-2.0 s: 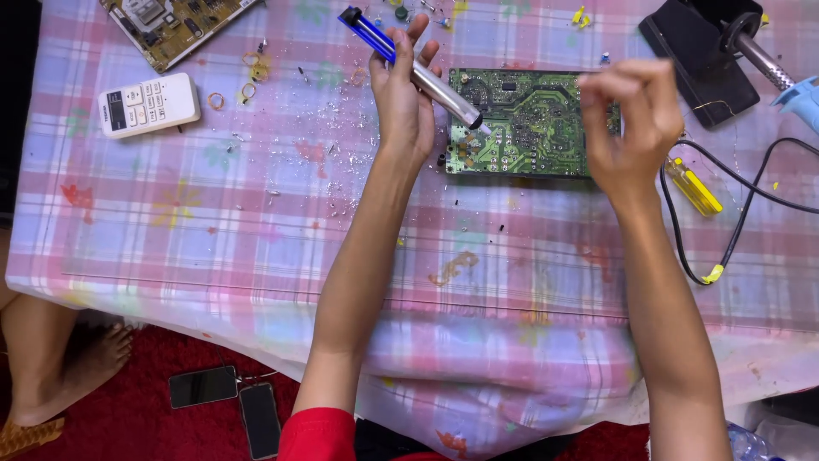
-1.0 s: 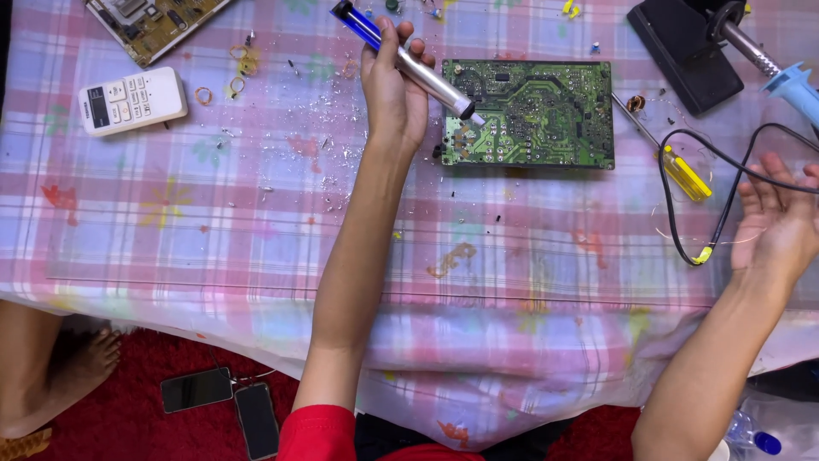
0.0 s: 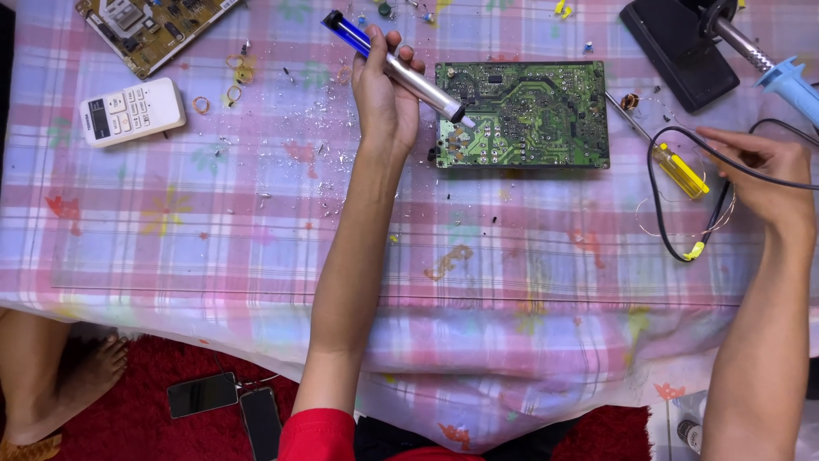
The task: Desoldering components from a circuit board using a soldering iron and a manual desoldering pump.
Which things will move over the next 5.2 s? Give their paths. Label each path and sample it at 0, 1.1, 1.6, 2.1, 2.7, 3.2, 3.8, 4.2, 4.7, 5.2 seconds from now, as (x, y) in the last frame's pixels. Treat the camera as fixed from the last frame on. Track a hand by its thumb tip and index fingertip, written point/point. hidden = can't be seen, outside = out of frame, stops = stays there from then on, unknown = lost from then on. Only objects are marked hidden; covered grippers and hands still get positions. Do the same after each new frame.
blue and silver desoldering pump: (397, 68) (394, 68) (421, 70) (414, 77) (420, 78) (411, 70) (381, 63) (403, 67) (404, 67) (367, 62)
small copper coil with unwound wire: (630, 101) hidden (614, 130) (601, 95) (608, 93) (608, 89) (597, 90) (593, 92) (595, 97) (598, 96)
left hand: (375, 28)/(379, 29) (350, 41)/(368, 44) (388, 36)/(415, 36) (383, 46)/(406, 46) (389, 40)/(407, 39) (380, 38)/(392, 28) (340, 39)/(351, 25) (372, 40)/(377, 20) (377, 41)/(380, 22) (327, 41)/(330, 20)

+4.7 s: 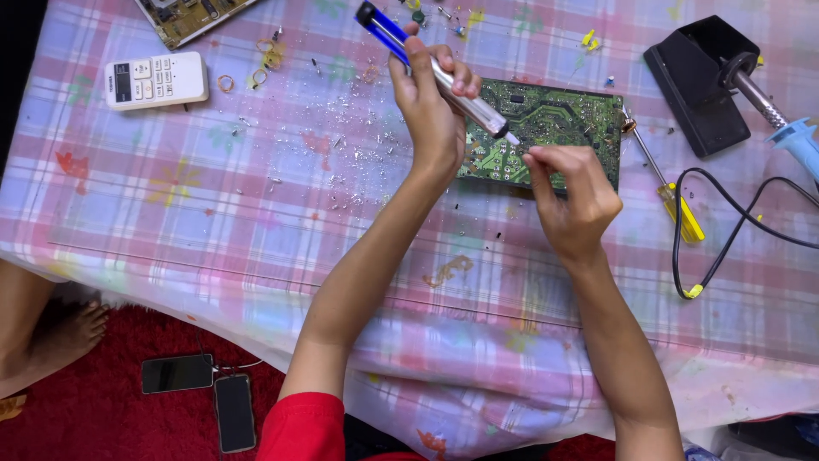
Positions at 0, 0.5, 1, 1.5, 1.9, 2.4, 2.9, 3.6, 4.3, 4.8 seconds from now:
blue and silver desoldering pump: (436, 73) (402, 63) (424, 74) (433, 74) (426, 76) (402, 68) (440, 80) (388, 61) (416, 54) (424, 42)
left hand: (415, 45)/(420, 27) (367, 37)/(372, 18) (398, 49)/(401, 31) (406, 47)/(413, 28) (394, 48)/(403, 36) (361, 40)/(372, 25) (411, 49)/(423, 39) (347, 32)/(370, 22) (410, 19)/outside (418, 50)/(426, 93)
right hand: (527, 155)/(535, 153) (537, 157)/(539, 153) (531, 156)/(534, 151) (538, 154)/(539, 149) (541, 152)/(543, 149) (537, 153)/(539, 147) (543, 149)/(544, 148) (595, 140)/(596, 139) (598, 139)/(602, 134) (600, 137)/(604, 132)

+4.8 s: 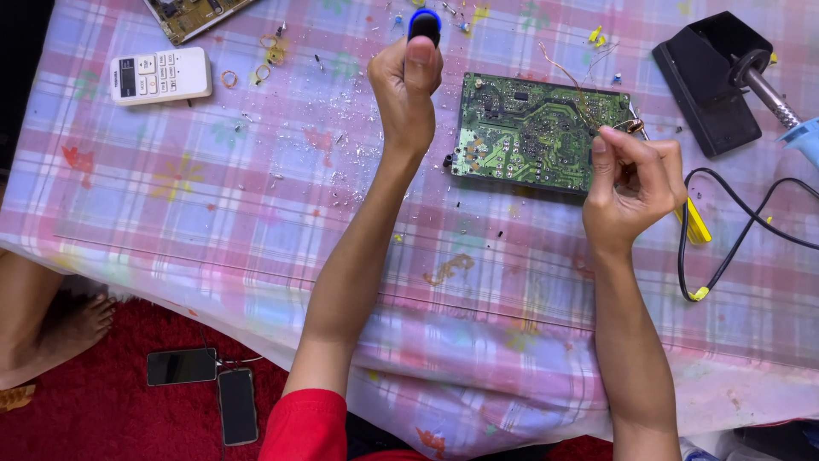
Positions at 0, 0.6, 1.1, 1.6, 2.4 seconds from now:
blue and silver desoldering pump: (424, 38) (400, 46) (417, 39) (406, 39) (413, 45)
left hand: (417, 46)/(427, 89) (388, 17)/(372, 6) (420, 51)/(440, 40) (406, 28)/(385, 38) (428, 25)/outside
right hand: (603, 136)/(608, 131) (593, 136)/(599, 132) (600, 134)/(604, 131) (607, 130)/(612, 126) (710, 141)/(705, 126)

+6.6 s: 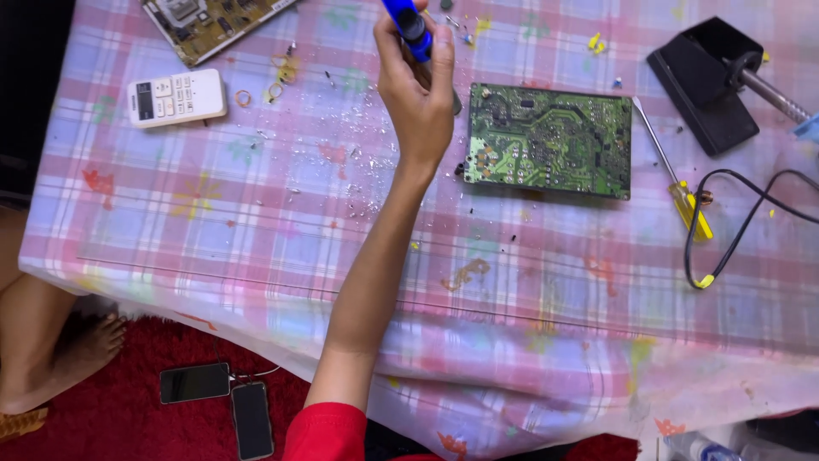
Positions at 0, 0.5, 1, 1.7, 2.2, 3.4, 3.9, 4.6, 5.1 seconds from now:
blue and silver desoldering pump: (424, 47) (406, 25) (410, 31) (439, 47) (376, 40) (382, 45) (381, 42) (372, 41) (412, 39)
small copper coil with unwound wire: hidden hidden (487, 5) (492, 25) stops
left hand: (443, 32)/(427, 15) (436, 29)/(417, 6) (438, 27)/(421, 5) (464, 42)/(449, 36) (393, 31)/(370, 17) (410, 37)/(387, 22) (408, 34)/(383, 18) (398, 32)/(373, 16) (438, 32)/(415, 11)

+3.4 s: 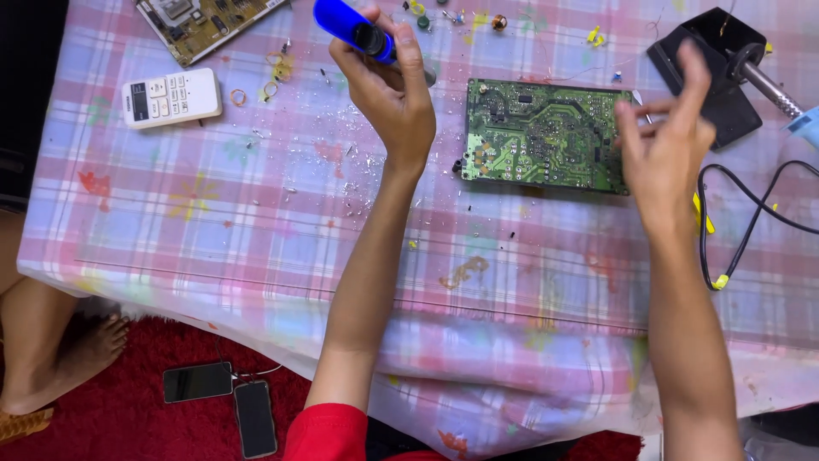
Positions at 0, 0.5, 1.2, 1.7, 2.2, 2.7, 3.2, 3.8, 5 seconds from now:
blue and silver desoldering pump: (375, 42) (373, 39) (365, 39) (405, 36) (556, 117) (511, 69) (499, 53) (511, 65) (508, 63)
soldering iron with light blue handle: (800, 118) (800, 118) (800, 118) (800, 118) outside outside (790, 85) (762, 99) (740, 105)
left hand: (402, 34)/(379, 19) (400, 31)/(375, 15) (390, 29)/(366, 13) (430, 29)/(407, 8) (584, 136)/(579, 101) (540, 80)/(526, 47) (529, 73)/(504, 32) (538, 87)/(519, 46) (534, 79)/(517, 43)

